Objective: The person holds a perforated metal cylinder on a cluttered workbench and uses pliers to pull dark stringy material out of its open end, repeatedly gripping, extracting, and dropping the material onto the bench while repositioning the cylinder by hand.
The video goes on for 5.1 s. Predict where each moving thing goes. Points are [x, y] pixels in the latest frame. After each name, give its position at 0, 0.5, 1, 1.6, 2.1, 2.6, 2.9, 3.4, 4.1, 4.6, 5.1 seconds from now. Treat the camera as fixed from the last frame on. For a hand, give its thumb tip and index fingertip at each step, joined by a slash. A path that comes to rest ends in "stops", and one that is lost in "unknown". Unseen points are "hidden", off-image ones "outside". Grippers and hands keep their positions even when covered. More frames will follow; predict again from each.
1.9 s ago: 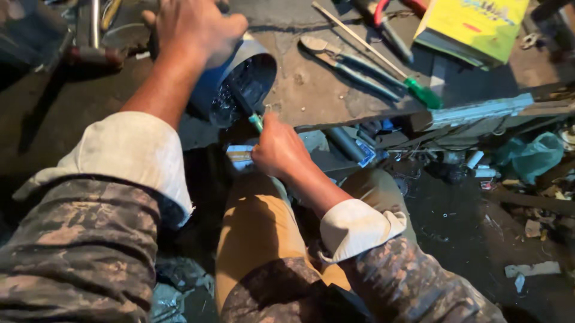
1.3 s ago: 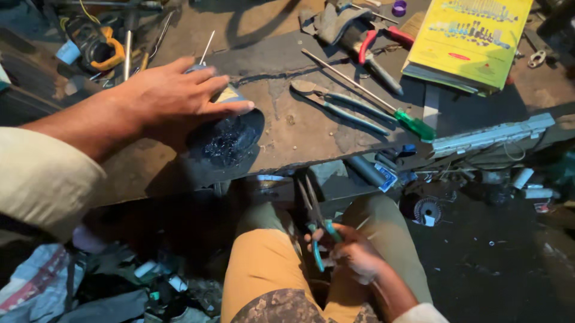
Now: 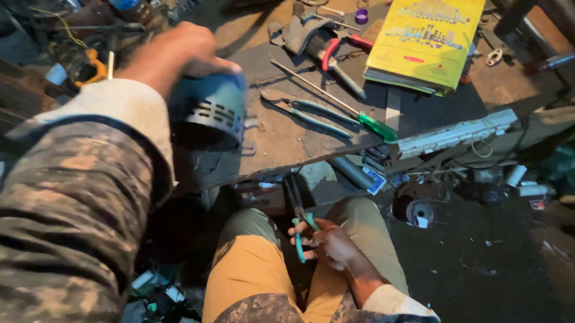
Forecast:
blue perforated metal cylinder: [207, 103] [221, 106] [215, 100] [215, 100] [228, 101] [233, 102] stops
teal-handled long-nose pliers: [300, 215] [307, 216] [310, 216] [310, 214] [256, 189] [247, 176] [252, 178] [253, 181] [245, 160] [279, 189] [271, 178]
left hand: [244, 71]/[206, 60] [226, 46]/[202, 31] [260, 157]/[231, 131] [246, 141]/[236, 137] [229, 67]/[204, 51] [230, 76]/[206, 55] [231, 76]/[208, 54] stops
right hand: [312, 242]/[299, 229] [317, 242]/[308, 231] [324, 243]/[310, 230] [324, 244]/[311, 230] [285, 220]/[261, 206] [272, 201]/[264, 196] [269, 209]/[261, 201] [275, 214]/[260, 205] [270, 183]/[253, 175] [296, 228]/[286, 209] [304, 207]/[277, 199]

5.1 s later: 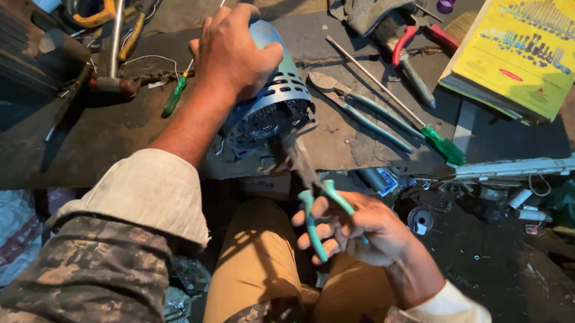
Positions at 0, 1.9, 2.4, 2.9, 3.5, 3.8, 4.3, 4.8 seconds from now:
teal-handled long-nose pliers: [314, 185] [322, 192] [338, 182] [363, 176] [276, 182] [274, 169] [297, 160] [296, 188]
right hand: [350, 226]/[317, 210] [323, 238]/[321, 225] [346, 221]/[346, 199] [378, 221]/[358, 200] [298, 224]/[273, 204] [295, 211]/[283, 198] [322, 188]/[318, 176] [319, 228]/[296, 209]

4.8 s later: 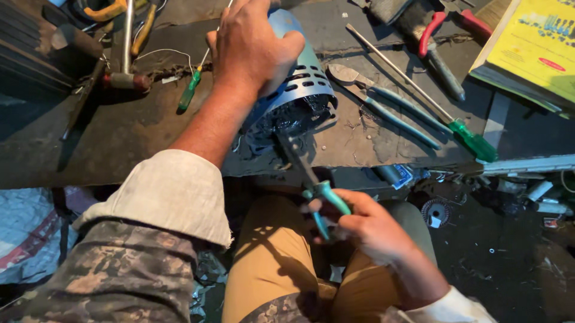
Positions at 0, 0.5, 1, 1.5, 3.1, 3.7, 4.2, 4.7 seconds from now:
teal-handled long-nose pliers: [314, 185] [278, 179] [267, 176] [304, 171] [318, 161] [295, 158] [286, 156] [291, 144]
left hand: [289, 35]/[275, 4] [287, 33]/[276, 0] [286, 32]/[272, 3] [287, 33]/[270, 5] [293, 28]/[281, 5] [286, 25]/outside [281, 19]/[261, 1] [286, 35]/[269, 25]
right hand: [338, 226]/[313, 206] [291, 228]/[266, 194] [269, 225]/[259, 194] [321, 210]/[321, 196] [346, 194]/[339, 175] [320, 199]/[297, 180] [300, 193]/[296, 177] [304, 182]/[300, 164]

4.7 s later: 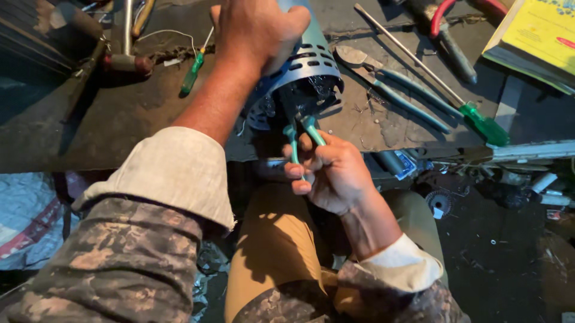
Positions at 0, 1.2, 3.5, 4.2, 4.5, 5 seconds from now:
teal-handled long-nose pliers: [298, 124] [302, 146] [286, 140] [293, 147] [295, 137] [284, 137]
right hand: [311, 162]/[308, 144] [323, 175]/[310, 162] [288, 170]/[289, 161] [315, 180]/[289, 163] [312, 170]/[298, 155] [284, 176]/[293, 159]

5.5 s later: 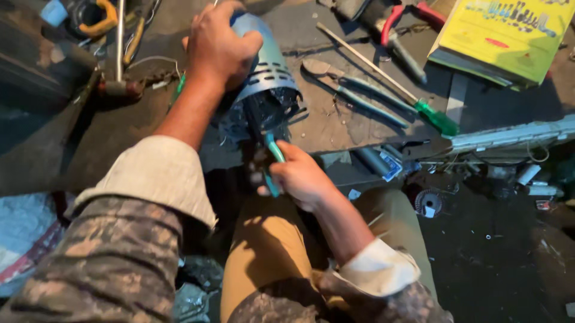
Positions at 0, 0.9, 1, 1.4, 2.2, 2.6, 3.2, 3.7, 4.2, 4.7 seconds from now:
blue perforated metal cylinder: [257, 72] [257, 71] [257, 71] [257, 70] [265, 86] [267, 84] [269, 85] [269, 86] [267, 86] [262, 85]
teal-handled long-nose pliers: [266, 139] [264, 133] [265, 132] [287, 162] [282, 174] [281, 169] [282, 180] [286, 172] [280, 179] [341, 221]
right hand: [270, 173]/[261, 158] [263, 163]/[270, 143] [261, 167]/[269, 144] [302, 197]/[284, 176] [303, 201]/[283, 183] [290, 202]/[284, 190] [308, 219]/[284, 195] [303, 206]/[294, 191] [303, 215]/[288, 200] [348, 249]/[344, 240]

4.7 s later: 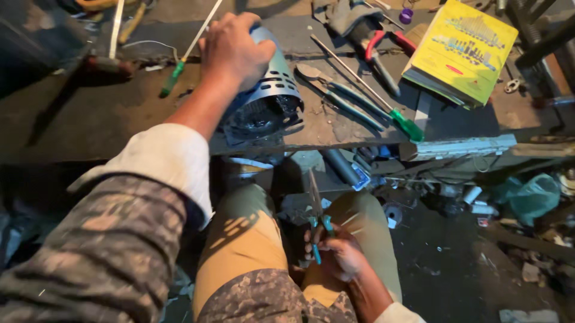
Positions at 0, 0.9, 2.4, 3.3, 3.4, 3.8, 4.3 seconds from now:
blue perforated metal cylinder: [259, 83] [255, 79] [225, 94] [207, 108] [206, 108] [211, 87] [211, 92]
teal-handled long-nose pliers: [319, 215] [319, 206] [314, 206] [342, 89] [343, 63] [344, 57] [344, 57]
left hand: [272, 41]/[258, 14] [234, 98]/[217, 34] [273, 70]/[238, 32] [261, 70]/[224, 49] [258, 68]/[224, 53] [258, 77]/[233, 58] [261, 75]/[236, 64]
right hand: [322, 244]/[318, 236] [322, 235]/[315, 221] [318, 235]/[312, 222] [345, 111]/[353, 96] [351, 67]/[362, 58] [450, 53]/[462, 59] [443, 27]/[446, 37]

